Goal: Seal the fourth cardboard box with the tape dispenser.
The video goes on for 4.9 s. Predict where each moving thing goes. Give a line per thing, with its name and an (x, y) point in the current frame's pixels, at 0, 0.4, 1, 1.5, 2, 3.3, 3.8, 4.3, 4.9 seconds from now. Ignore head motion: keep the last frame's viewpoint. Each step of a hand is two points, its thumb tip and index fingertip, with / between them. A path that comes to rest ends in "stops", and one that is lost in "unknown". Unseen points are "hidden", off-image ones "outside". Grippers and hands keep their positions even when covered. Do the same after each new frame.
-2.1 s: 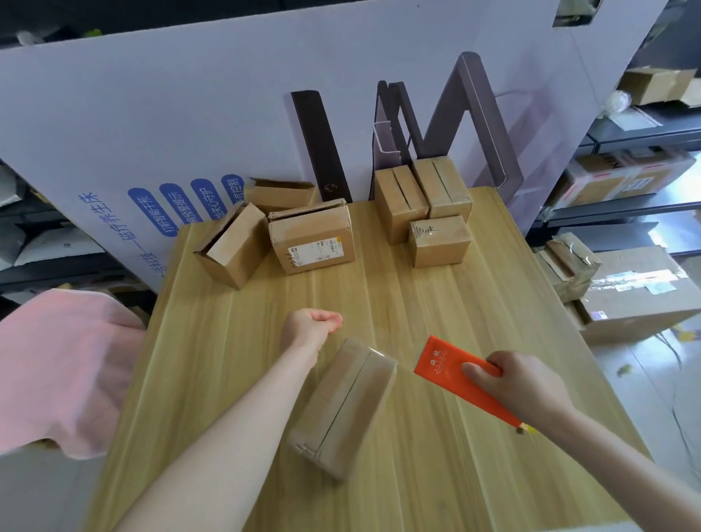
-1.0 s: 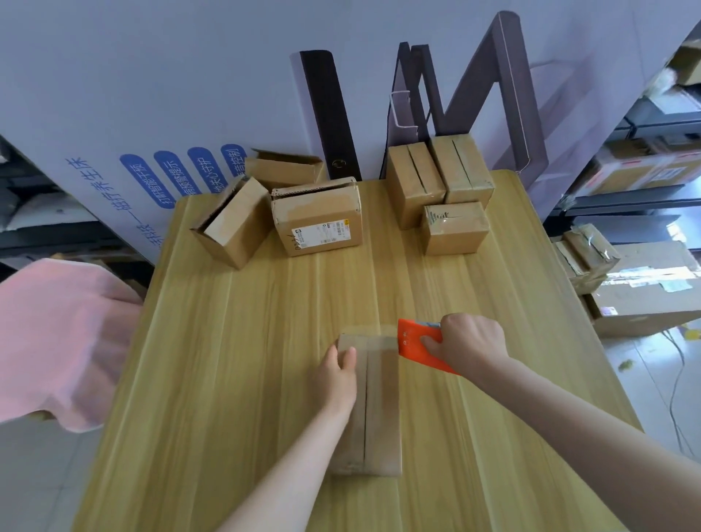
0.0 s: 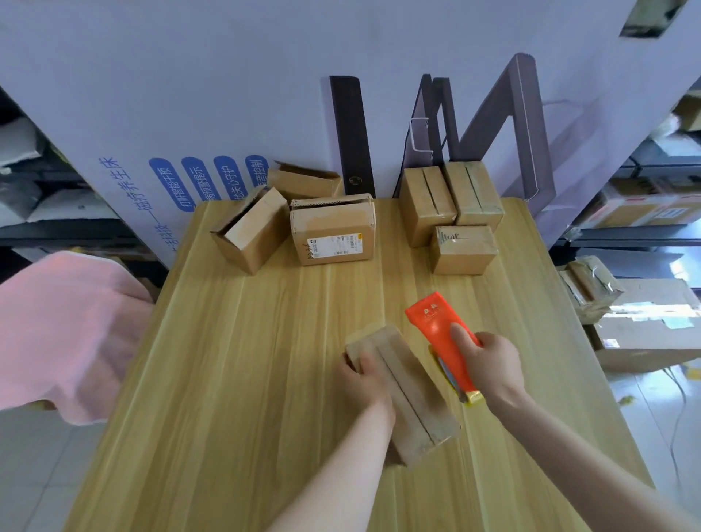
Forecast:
orange tape dispenser: (447, 347) (428, 361) (448, 358) (438, 357) stops
left hand: (361, 355)/(354, 353) (358, 357)/(351, 336) (369, 343)/(378, 319) (377, 356)/(387, 327) (374, 355)/(389, 329) (352, 342)/(352, 352) (346, 348)/(350, 351) (348, 350)/(352, 358) (340, 347)/(338, 348)
right hand: (457, 324)/(467, 360) (441, 339)/(446, 375) (465, 334)/(457, 367) (454, 340)/(446, 369) (461, 336)/(451, 367) (452, 338)/(443, 369) (454, 338)/(445, 369) stops

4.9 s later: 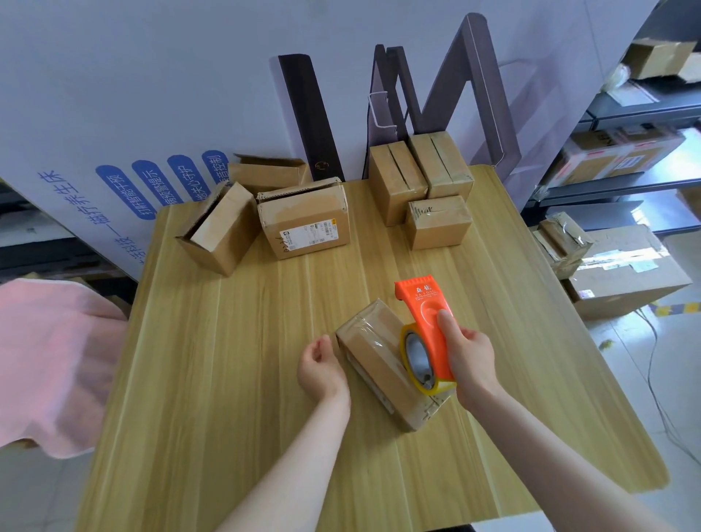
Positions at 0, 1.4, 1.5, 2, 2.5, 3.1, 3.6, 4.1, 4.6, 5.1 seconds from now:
orange tape dispenser: (427, 332) (432, 333) (429, 334) (440, 310) (438, 307) (439, 309) (470, 345) (469, 365) (448, 350) (436, 336)
long taped cardboard box: (388, 365) (394, 369) (393, 370) (387, 378) (362, 389) (362, 389) (362, 389) (362, 389) (373, 385) (372, 381)
left hand: (327, 336)/(326, 338) (371, 318)/(372, 314) (372, 317)/(371, 309) (382, 366)/(367, 329) (349, 258)/(384, 292) (390, 271)/(379, 277) (337, 271)/(333, 278) (357, 309)/(352, 316) (360, 313)/(333, 314) (353, 321)/(344, 313)
right hand: (442, 310)/(435, 340) (448, 311)/(438, 342) (443, 313)/(435, 344) (452, 289)/(442, 317) (449, 281)/(447, 314) (447, 292)/(448, 310) (478, 329)/(490, 352) (470, 346)/(488, 362) (452, 332)/(476, 348) (442, 317)/(460, 328)

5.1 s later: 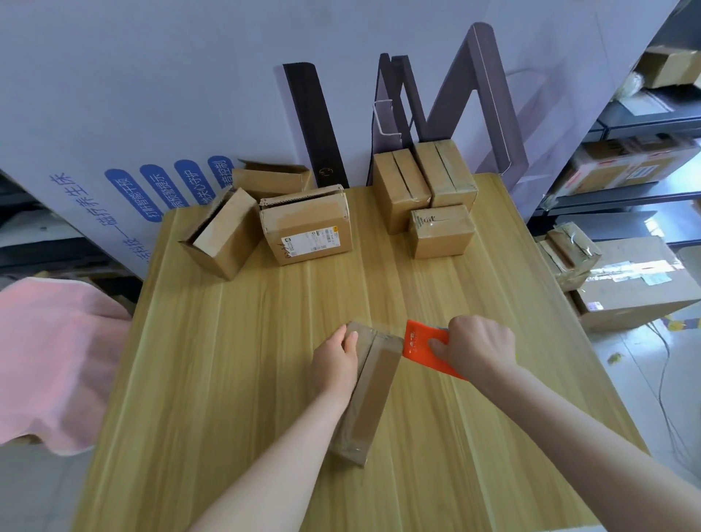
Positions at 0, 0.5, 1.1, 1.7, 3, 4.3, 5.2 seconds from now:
orange tape dispenser: (432, 350) (425, 348) (423, 342) (427, 338) (427, 333) (520, 312) (403, 284)
long taped cardboard box: (366, 393) (373, 387) (398, 395) (404, 396) (404, 426) (376, 266) (354, 237)
left hand: (349, 330)/(341, 322) (346, 332)/(338, 327) (352, 349)/(342, 342) (359, 357)/(373, 316) (354, 397)/(377, 344) (390, 291)/(347, 303) (320, 217)/(312, 186)
right hand: (438, 331)/(457, 342) (431, 328)/(442, 341) (442, 316)/(435, 351) (447, 313)/(439, 347) (448, 313)/(436, 347) (541, 296)/(526, 330) (415, 269)/(409, 285)

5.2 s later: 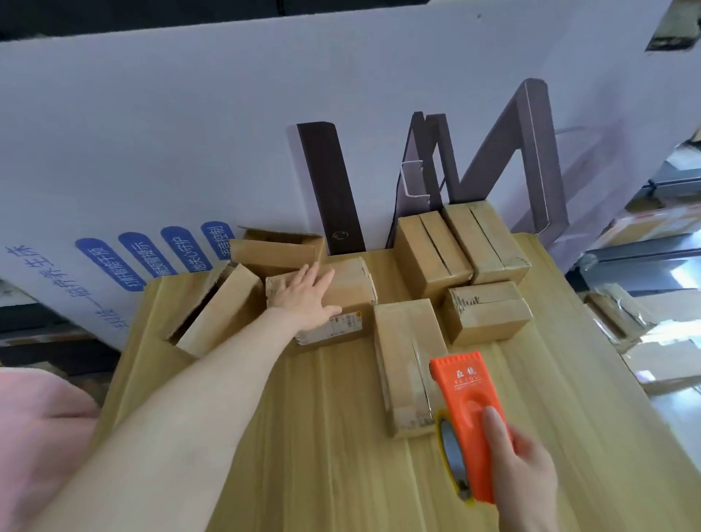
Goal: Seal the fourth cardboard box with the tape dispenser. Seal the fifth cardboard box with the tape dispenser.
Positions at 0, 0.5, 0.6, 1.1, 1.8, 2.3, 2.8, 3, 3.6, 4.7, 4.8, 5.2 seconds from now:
orange tape dispenser: (469, 426) (434, 382) (422, 365) (504, 367) (511, 379) (504, 458) outside outside outside outside outside (484, 522)
long taped cardboard box: (410, 364) (410, 364) (410, 364) (384, 283) (380, 267) stops
cardboard box with white label: (325, 301) (292, 363) (291, 385) (298, 382) (311, 413) (382, 515) (378, 528) stops
left hand: (341, 303)/(330, 264) (321, 381)/(284, 327) (325, 410)/(275, 356) (387, 316)/(401, 280) (341, 388)/(291, 374) outside/(416, 463) (443, 405)/(475, 469) (515, 497)/(474, 458) (383, 419)/(399, 449) (274, 470)/(271, 482) (276, 468)/(274, 481) (294, 478)/(287, 481)
right hand: (487, 405)/(477, 427) (457, 369)/(440, 396) (445, 352)/(429, 379) (530, 349)/(514, 383) (526, 362)/(511, 391) (527, 434)/(511, 474) outside outside outside (486, 507)/(539, 526) (476, 496)/(526, 512) (456, 485)/(497, 487)

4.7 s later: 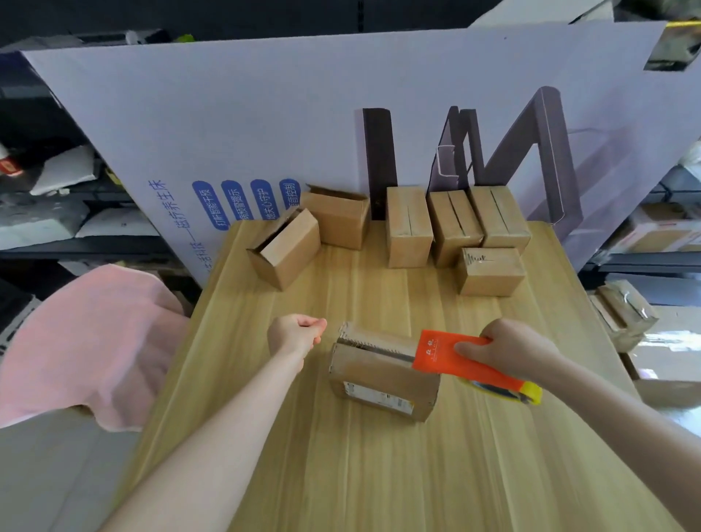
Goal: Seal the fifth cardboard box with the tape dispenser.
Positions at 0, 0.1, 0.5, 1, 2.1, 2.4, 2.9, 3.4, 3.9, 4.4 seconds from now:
orange tape dispenser: (471, 363) (466, 362) (454, 368) (453, 370) (454, 379) (496, 399) (490, 383) (483, 388) (504, 368) (497, 363)
cardboard box with white label: (383, 372) (383, 372) (383, 372) (386, 370) (387, 364) (394, 365) (389, 366) (386, 369) (387, 441) (385, 447)
left hand: (323, 320)/(320, 325) (323, 322)/(321, 328) (331, 341)/(325, 346) (337, 335)/(341, 342) (402, 333)/(395, 347) (403, 332)/(396, 348) (403, 333)/(394, 348) (409, 350)/(401, 348) (383, 393)/(363, 379) (436, 294)/(458, 314)
right hand: (452, 339)/(485, 357) (448, 337)/(479, 353) (438, 344)/(467, 353) (441, 348)/(468, 358) (452, 368)/(475, 380) (495, 384)/(515, 398) (464, 360)/(494, 370) (478, 363)/(503, 388) (518, 354)/(512, 379) (511, 355)/(508, 374)

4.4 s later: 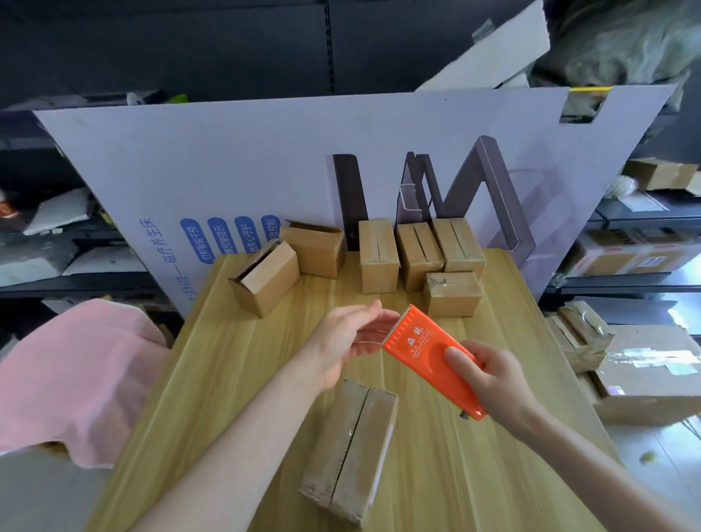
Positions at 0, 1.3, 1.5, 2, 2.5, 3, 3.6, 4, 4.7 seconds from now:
orange tape dispenser: (433, 360) (410, 373) (416, 374) (457, 403) (437, 409) (427, 397) (413, 371) (416, 374) (431, 338)
cardboard box with white label: (350, 450) (350, 450) (350, 450) (350, 450) (353, 454) (359, 455) (374, 449) (384, 446) (388, 439)
left hand: (380, 303)/(399, 319) (371, 328)/(371, 331) (356, 336)/(361, 332) (332, 357)/(333, 358) (341, 377)/(342, 381) (357, 384)/(350, 377) (354, 381)/(351, 380) stops
right hand: (443, 352)/(442, 369) (419, 364)/(432, 387) (424, 365)/(433, 383) (450, 381)/(473, 400) (433, 390)/(458, 406) (427, 380)/(447, 392) (413, 357)/(422, 359) (420, 362)/(427, 370) (407, 352)/(401, 357)

